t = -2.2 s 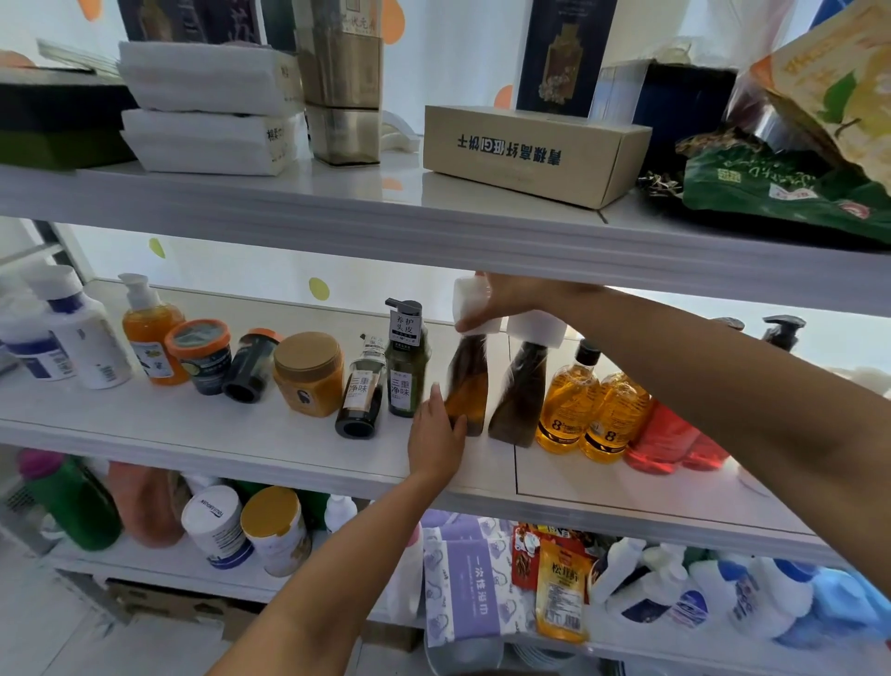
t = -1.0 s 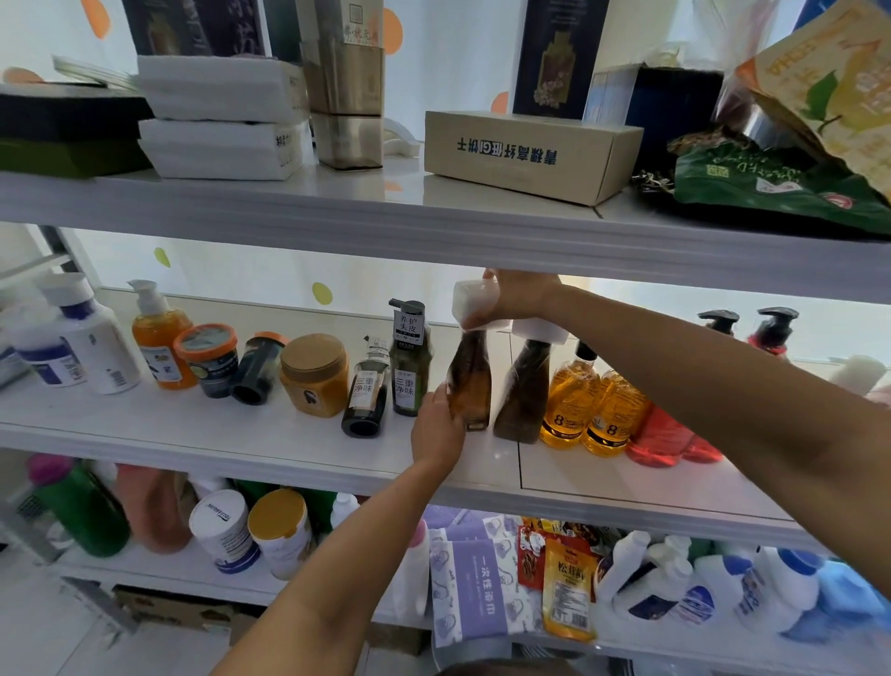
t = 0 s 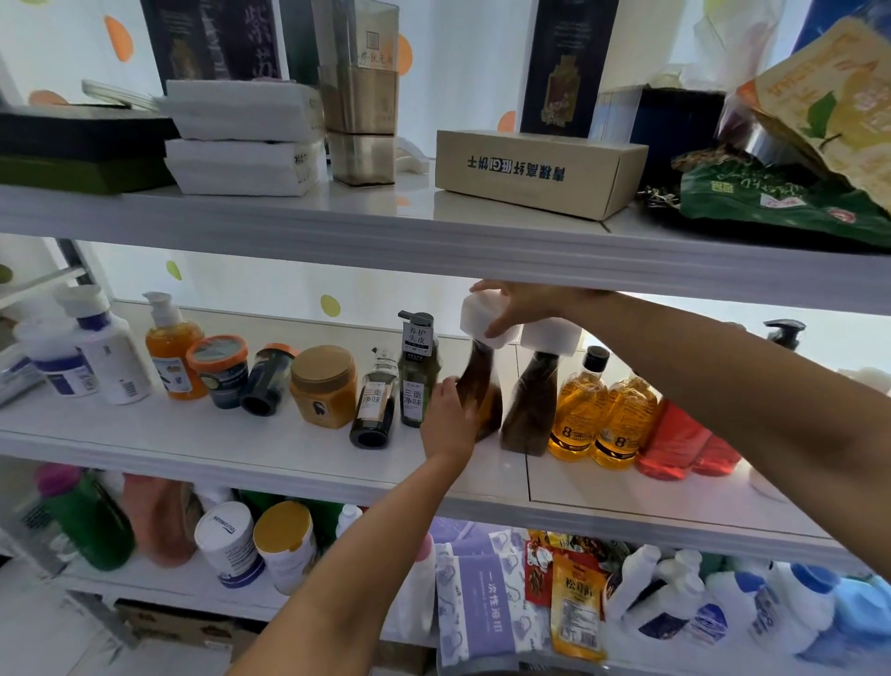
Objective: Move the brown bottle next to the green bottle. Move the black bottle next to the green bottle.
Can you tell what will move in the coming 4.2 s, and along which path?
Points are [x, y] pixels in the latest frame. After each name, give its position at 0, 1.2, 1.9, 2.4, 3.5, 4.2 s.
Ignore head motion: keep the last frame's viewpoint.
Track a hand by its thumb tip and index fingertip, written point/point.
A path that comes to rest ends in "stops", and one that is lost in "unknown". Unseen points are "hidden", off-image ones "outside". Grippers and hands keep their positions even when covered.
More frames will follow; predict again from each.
left hand: [472, 396]/[455, 378] [493, 421]/[461, 383] [465, 415]/[466, 397] [468, 426]/[458, 406] [393, 412]/[367, 422] [389, 423]/[378, 419]
right hand: [483, 334]/[473, 287] [461, 340]/[490, 300] [477, 339]/[488, 298] [469, 340]/[483, 290] [411, 341]/[415, 327] [381, 331]/[395, 307]

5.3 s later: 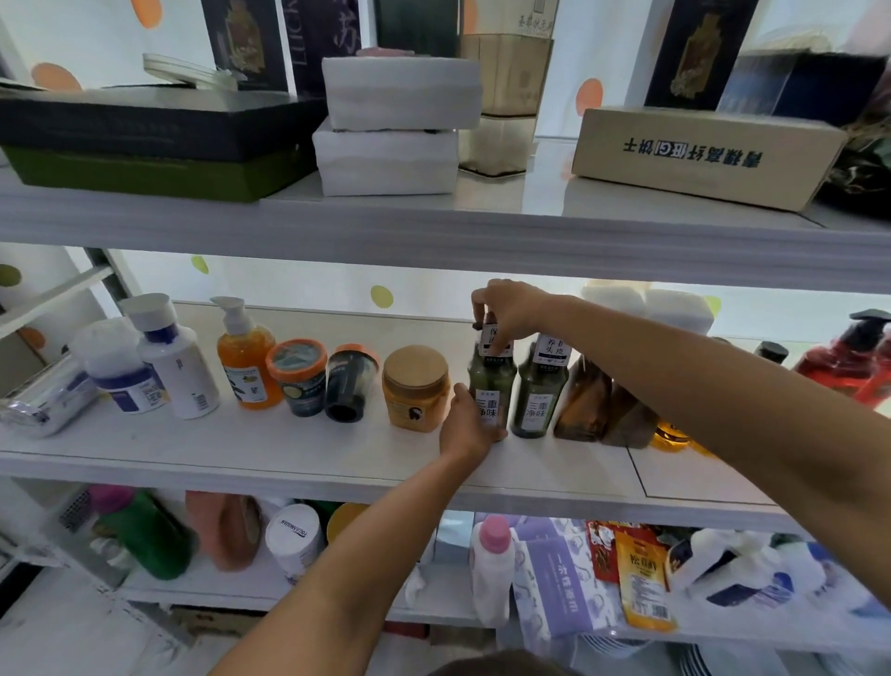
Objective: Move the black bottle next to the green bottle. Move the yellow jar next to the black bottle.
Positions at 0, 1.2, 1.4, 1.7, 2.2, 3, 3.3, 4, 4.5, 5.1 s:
black-green pump bottle: [490, 385] [473, 363] stops
yellow jar: [416, 387] [404, 398] [401, 400] [407, 396] [382, 392] stops
dark cup with orange lid: [351, 383] [351, 383] [351, 383] [351, 383] [346, 387] [354, 376] [378, 378] [374, 379] [375, 389] [369, 402]
dark cup with orange lid: [299, 376] [299, 376] [299, 376] [299, 376] [299, 376] [299, 376] [299, 376] [301, 374] [326, 374] [326, 384]
left hand: [506, 429]/[473, 395] [418, 432]/[381, 390] [419, 433]/[391, 392] [412, 421]/[408, 411] [331, 405]/[330, 415] [336, 422]/[338, 401] [346, 416]/[339, 393] [305, 403]/[281, 405] [342, 395]/[316, 381] [255, 403]/[225, 396]
right hand: [489, 353]/[480, 317] [393, 409]/[385, 343] [401, 402]/[396, 350] [403, 406]/[408, 348] [347, 377]/[346, 333] [365, 398]/[346, 339] [349, 376]/[375, 354] [338, 370]/[379, 345] [339, 385]/[374, 339] [218, 345]/[233, 274]

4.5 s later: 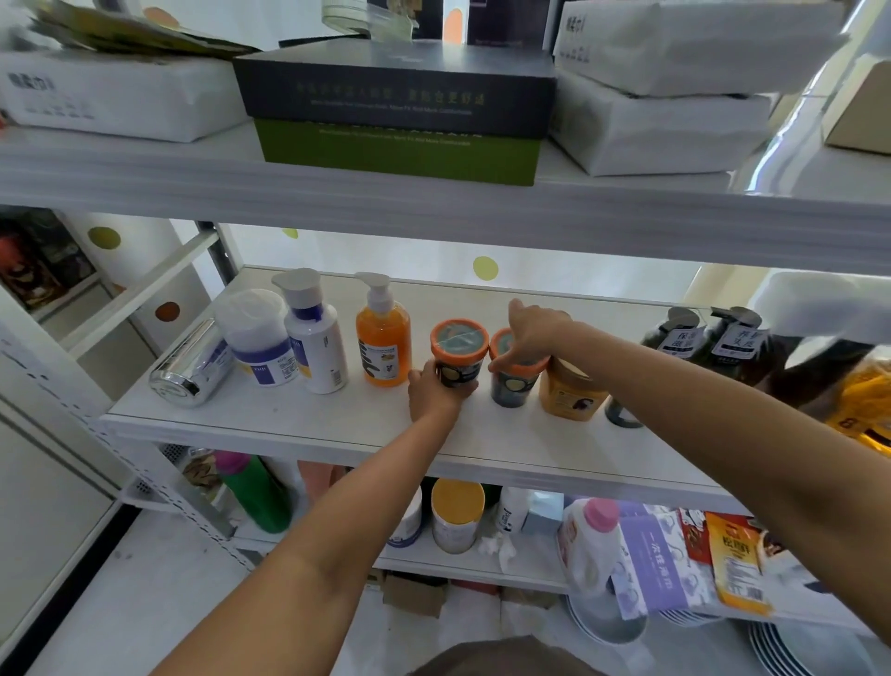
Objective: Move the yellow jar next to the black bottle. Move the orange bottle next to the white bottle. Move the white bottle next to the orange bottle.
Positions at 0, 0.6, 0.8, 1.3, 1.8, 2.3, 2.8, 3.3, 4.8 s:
orange pump bottle: [383, 340] [383, 340] [383, 342] [397, 344] [404, 346] [401, 357] stops
white pump bottle: [316, 339] [316, 339] [316, 339] [316, 339] [316, 339] [316, 341] [352, 339] [353, 341] [353, 350]
white tub with blue label: [259, 339] [259, 339] [259, 339] [259, 339] [259, 339] [259, 339] [259, 339] [259, 339] [293, 346]
left hand: [477, 376]/[443, 360] [389, 381]/[356, 373] [401, 374]/[363, 351] [393, 373]/[375, 357] [397, 385]/[374, 366] [325, 382]/[288, 359] [344, 382]/[339, 365] [322, 393]/[289, 374] [294, 393]/[292, 369]
right hand: [481, 367]/[508, 319] [370, 325]/[377, 249] [365, 323]/[358, 270] [381, 297]/[378, 271] [373, 309]/[377, 270] [276, 321]/[289, 270] [326, 310]/[321, 272] [322, 308]/[321, 264] [283, 344]/[267, 299]

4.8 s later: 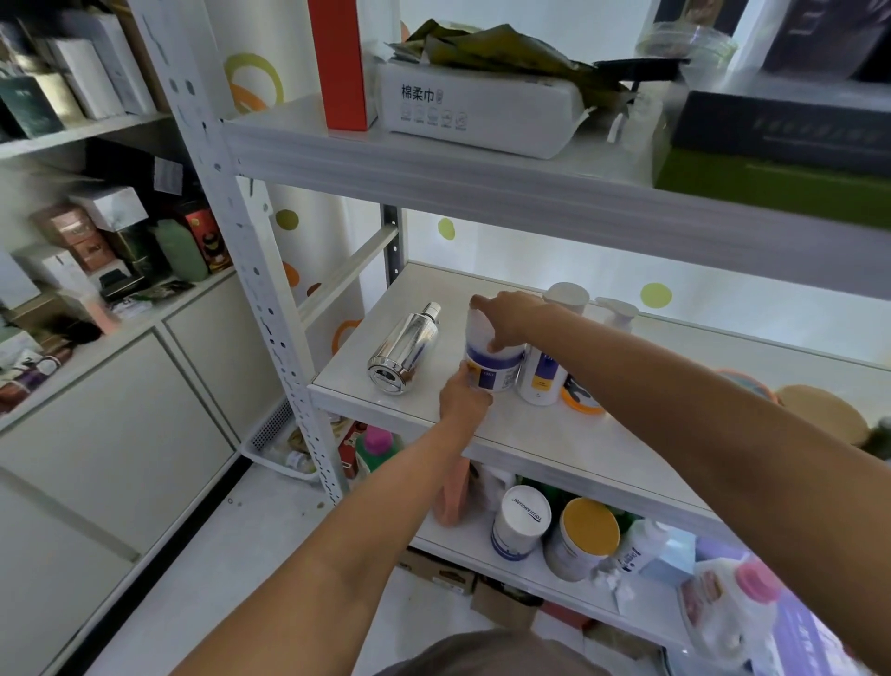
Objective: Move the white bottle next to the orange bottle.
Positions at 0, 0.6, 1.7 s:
shiny silver bottle: [404, 351] [410, 340] [412, 325]
left hand: [485, 396]/[479, 371] [421, 374]/[373, 336] [379, 320]/[400, 346]
right hand: [487, 348]/[472, 301] [448, 337]/[438, 290] [438, 254]/[443, 259]

